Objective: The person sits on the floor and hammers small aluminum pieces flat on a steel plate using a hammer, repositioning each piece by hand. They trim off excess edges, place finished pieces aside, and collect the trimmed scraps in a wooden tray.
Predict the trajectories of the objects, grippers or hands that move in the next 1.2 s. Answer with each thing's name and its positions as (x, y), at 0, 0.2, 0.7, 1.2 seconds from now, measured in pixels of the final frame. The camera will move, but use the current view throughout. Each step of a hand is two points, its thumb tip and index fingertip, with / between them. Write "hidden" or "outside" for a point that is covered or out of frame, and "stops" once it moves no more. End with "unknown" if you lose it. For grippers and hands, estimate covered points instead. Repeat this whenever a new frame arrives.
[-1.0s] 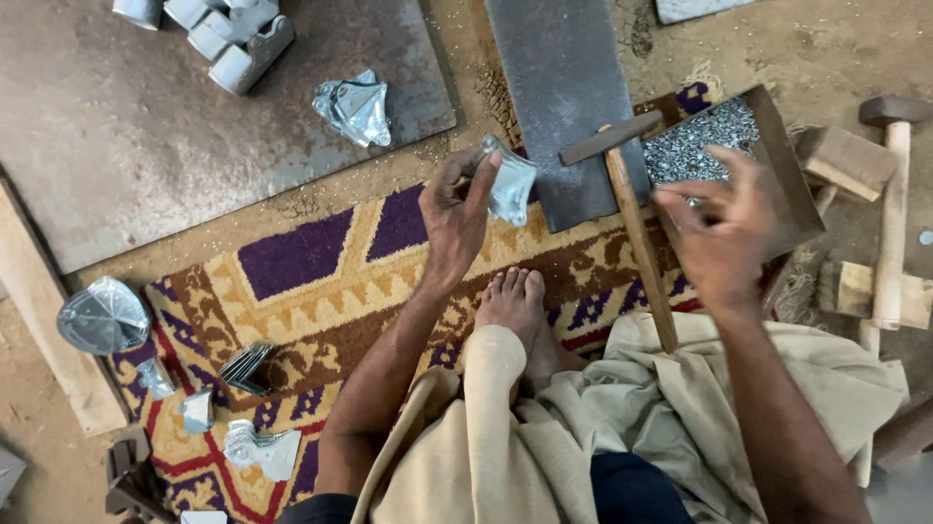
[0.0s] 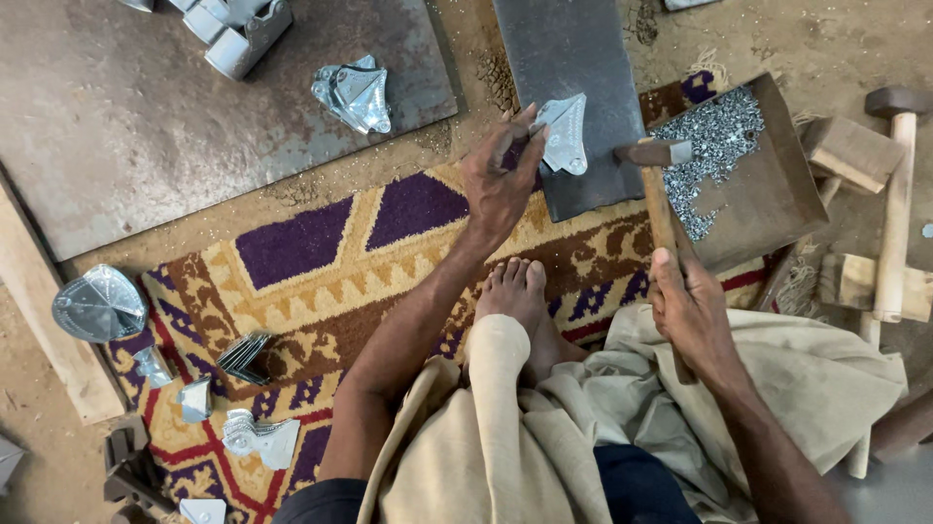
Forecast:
wooden-handled steel cross-peen hammer: (660, 218) (660, 222) (648, 220) (766, 229)
right hand: (663, 253)/(656, 283) (665, 269)/(654, 292) (655, 265)/(660, 276) (690, 287)/(673, 283)

